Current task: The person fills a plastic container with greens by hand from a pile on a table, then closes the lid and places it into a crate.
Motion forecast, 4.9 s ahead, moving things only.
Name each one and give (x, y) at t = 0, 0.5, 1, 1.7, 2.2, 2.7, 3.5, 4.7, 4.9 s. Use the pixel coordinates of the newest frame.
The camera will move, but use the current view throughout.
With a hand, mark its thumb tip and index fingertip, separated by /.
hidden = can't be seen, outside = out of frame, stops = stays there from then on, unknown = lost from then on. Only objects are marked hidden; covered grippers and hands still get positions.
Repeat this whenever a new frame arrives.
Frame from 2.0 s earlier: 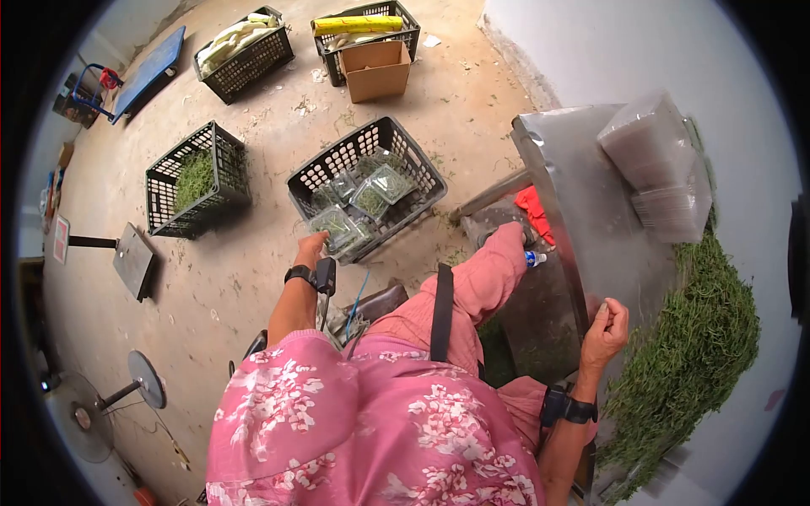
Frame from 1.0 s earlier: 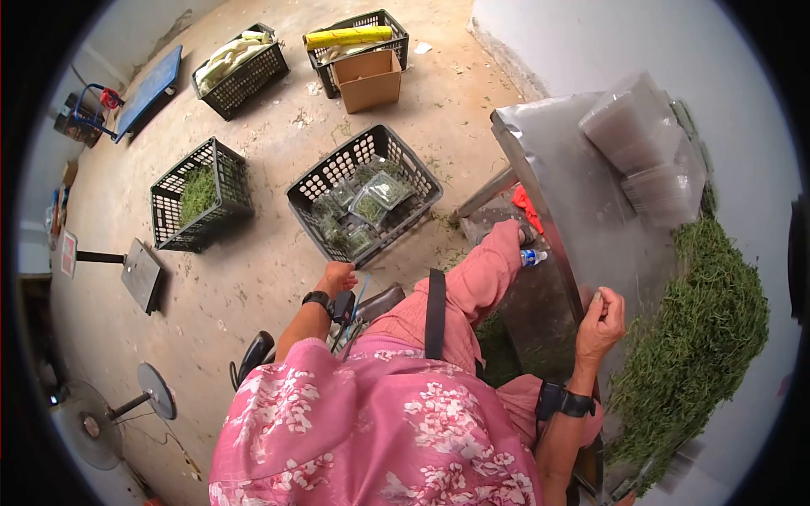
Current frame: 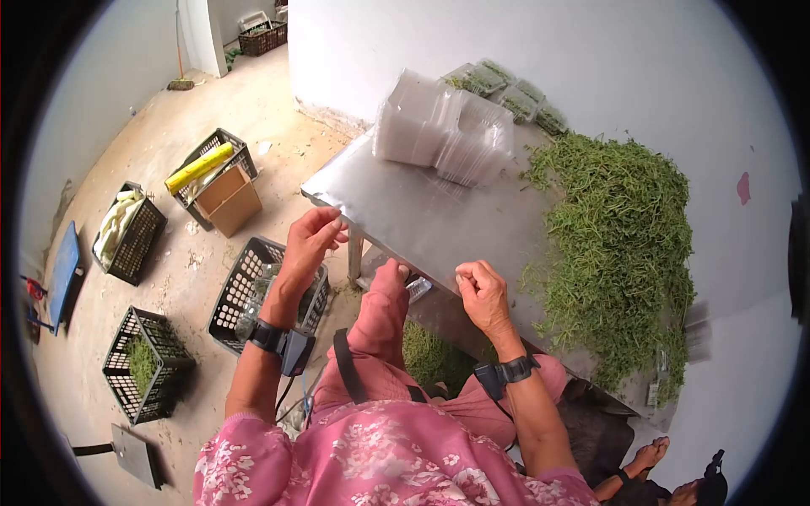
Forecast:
left hand: (337, 220)/(340, 214) (391, 107)/(376, 107) (389, 104)/(369, 110) (386, 97)/(375, 106) (391, 101)/(379, 108) (395, 98)/(385, 102) (421, 83)/(404, 98) (447, 92)/(418, 90) (443, 100)/(423, 106)

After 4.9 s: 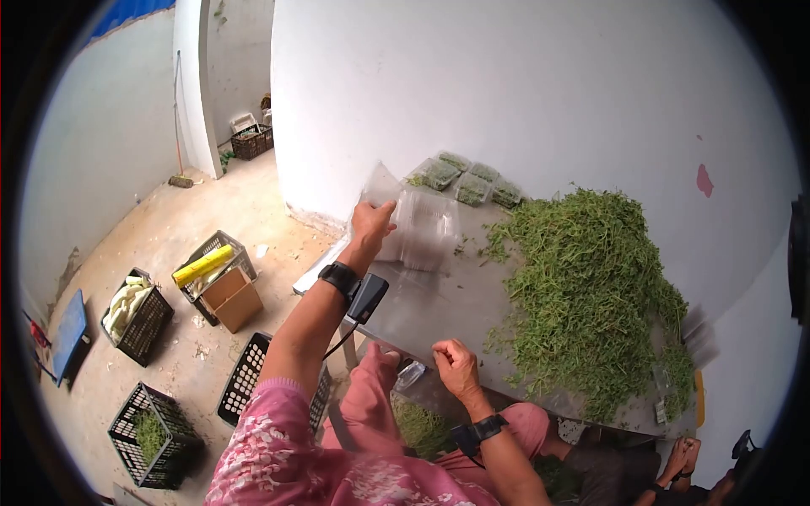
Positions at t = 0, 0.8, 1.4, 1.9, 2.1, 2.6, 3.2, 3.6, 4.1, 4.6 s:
clear plastic clamshell container: (402, 206) (414, 194) (455, 283) (448, 303) (457, 306) (465, 307) (473, 307) stops
clear plastic clamshell container: (402, 209) (414, 196) (453, 284) (447, 304) (456, 307) (463, 308) (471, 308) stops
left hand: (392, 204)/(379, 211) (393, 192)/(393, 197) (431, 295)/(433, 292) (435, 327)/(421, 307) (445, 334)/(435, 306) (454, 344)/(444, 309) (451, 351)/(451, 314) (464, 350)/(466, 318) (466, 343)/(463, 319) (465, 338)/(464, 318)
right hand: (436, 352)/(437, 347) (439, 353)/(439, 349) (437, 361)/(437, 358) (444, 337)/(454, 322) (434, 333)/(449, 315) (452, 332)/(460, 324) (464, 338)/(469, 332) (473, 333)/(470, 332) stops

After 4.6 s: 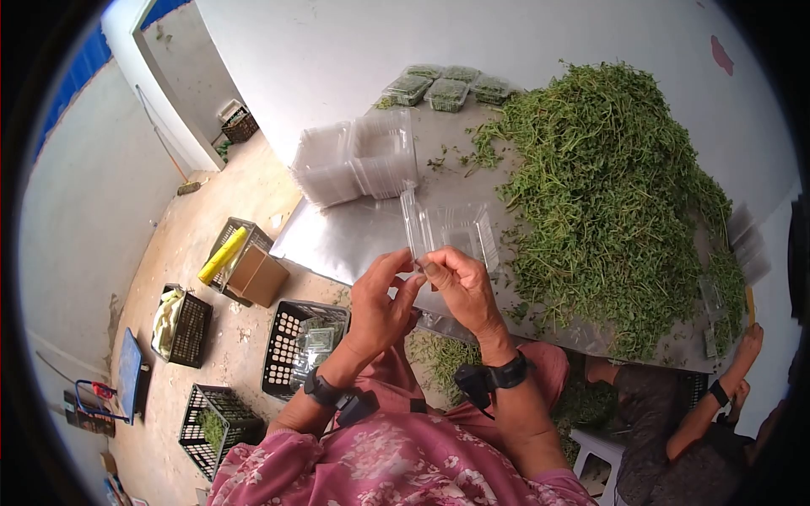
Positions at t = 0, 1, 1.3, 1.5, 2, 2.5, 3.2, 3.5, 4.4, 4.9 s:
clear plastic clamshell container: (442, 231) (456, 242) (456, 247) (465, 262) (468, 260) (470, 255) (460, 244) (461, 246) (462, 243) (450, 237)
clear plastic clamshell container: (440, 233) (455, 243) (455, 248) (464, 263) (467, 261) (468, 256) (459, 245) (460, 247) (432, 243) (422, 236)
left hand: (418, 277)/(411, 252) (417, 279)/(411, 252) (416, 272)/(414, 256) (405, 268)/(406, 263) (423, 281)/(425, 270) (435, 277)/(431, 266) (432, 276)/(428, 266) (430, 274)/(425, 266) (410, 264)/(401, 256) (402, 262)/(398, 254)

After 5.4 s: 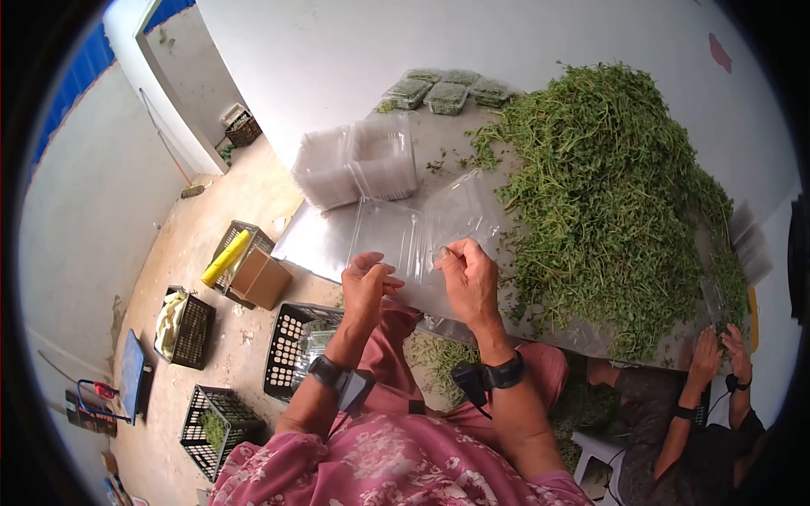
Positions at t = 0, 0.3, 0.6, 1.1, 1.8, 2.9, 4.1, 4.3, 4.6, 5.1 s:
clear plastic clamshell container: (456, 225) (474, 206) (514, 201) (492, 202) (455, 212) (453, 213) (446, 232) (448, 232) (448, 236) (453, 243)
clear plastic clamshell container: (409, 245) (402, 246) (374, 247) (337, 238) (331, 232) stops
left hand: (383, 267)/(381, 256) (374, 266)/(373, 256) (341, 269)/(340, 261) (299, 253)/(298, 247) (283, 236)/(273, 237) (333, 258)/(338, 273) (450, 282)/(438, 263) (440, 282)/(434, 265) (434, 269)/(425, 256) (428, 267)/(419, 249)
right hand: (444, 250)/(448, 252) (476, 237)/(478, 241) (502, 239)/(506, 238) (473, 248)/(475, 242) (444, 257)/(451, 252) (444, 260)/(450, 253) (421, 270)/(427, 262) (414, 273)/(421, 267) (413, 280)/(421, 268) (541, 225)/(565, 195)

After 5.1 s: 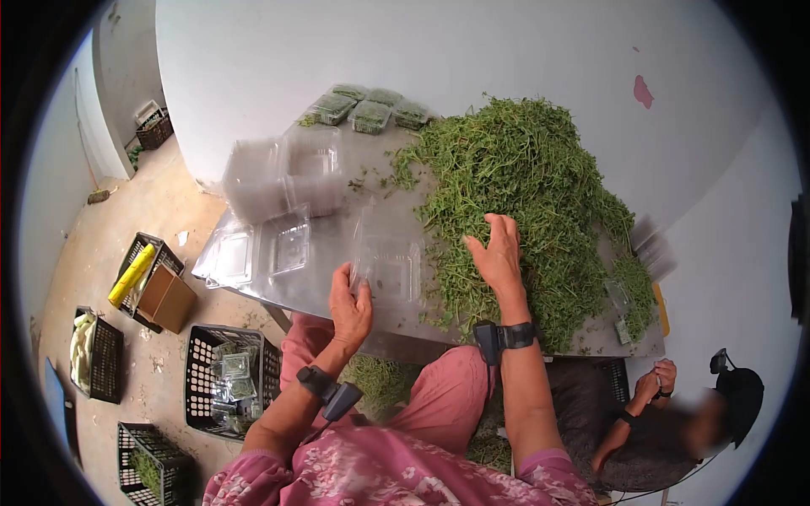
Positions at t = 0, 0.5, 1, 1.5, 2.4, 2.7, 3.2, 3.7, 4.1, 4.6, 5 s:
handful of green sprigs: hidden hidden (505, 263) (492, 264) (393, 278) (387, 280) (386, 281) (383, 287) (388, 279) stops
right hand: (466, 242)/(488, 215) (490, 239)/(494, 218) (505, 261)/(507, 237) (485, 276)/(488, 244) (411, 269)/(420, 258) (400, 283)/(410, 264) (401, 282)/(392, 269) (389, 277)/(381, 267) (393, 287)/(381, 282) (464, 277)/(474, 261) (484, 282)/(490, 270)

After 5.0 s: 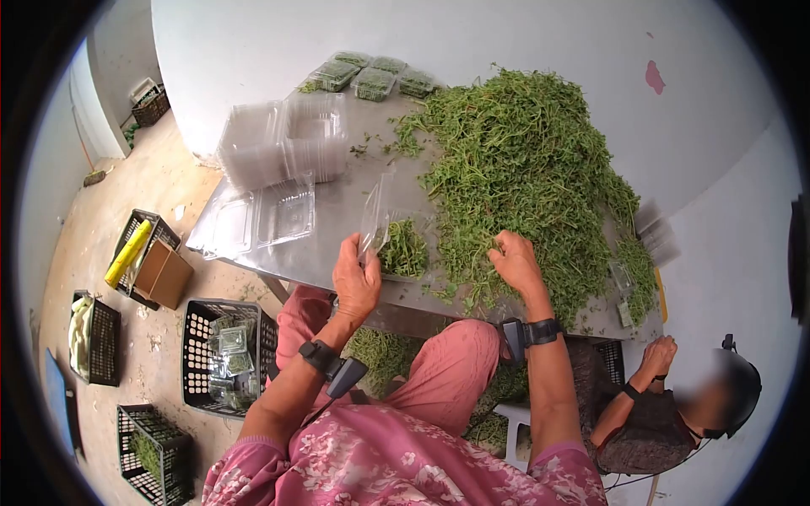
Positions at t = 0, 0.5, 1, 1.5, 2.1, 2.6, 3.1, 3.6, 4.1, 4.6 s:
handful of green sprigs: (491, 249) (463, 240) (408, 238) (398, 234) (407, 234) (407, 234) (407, 234) hidden hidden hidden
handful of green sprigs: hidden hidden hidden hidden (499, 212) (508, 216) (505, 217) (418, 237) (407, 233) (404, 231)
right hand: (491, 254)/(497, 242) (459, 231)/(467, 232) (414, 252)/(419, 235) (395, 256)/(394, 247) (477, 222)/(500, 203) (501, 215)/(510, 201) (505, 204)/(517, 193) (434, 228)/(439, 223) (417, 242)/(416, 225) (408, 248)/(408, 243)

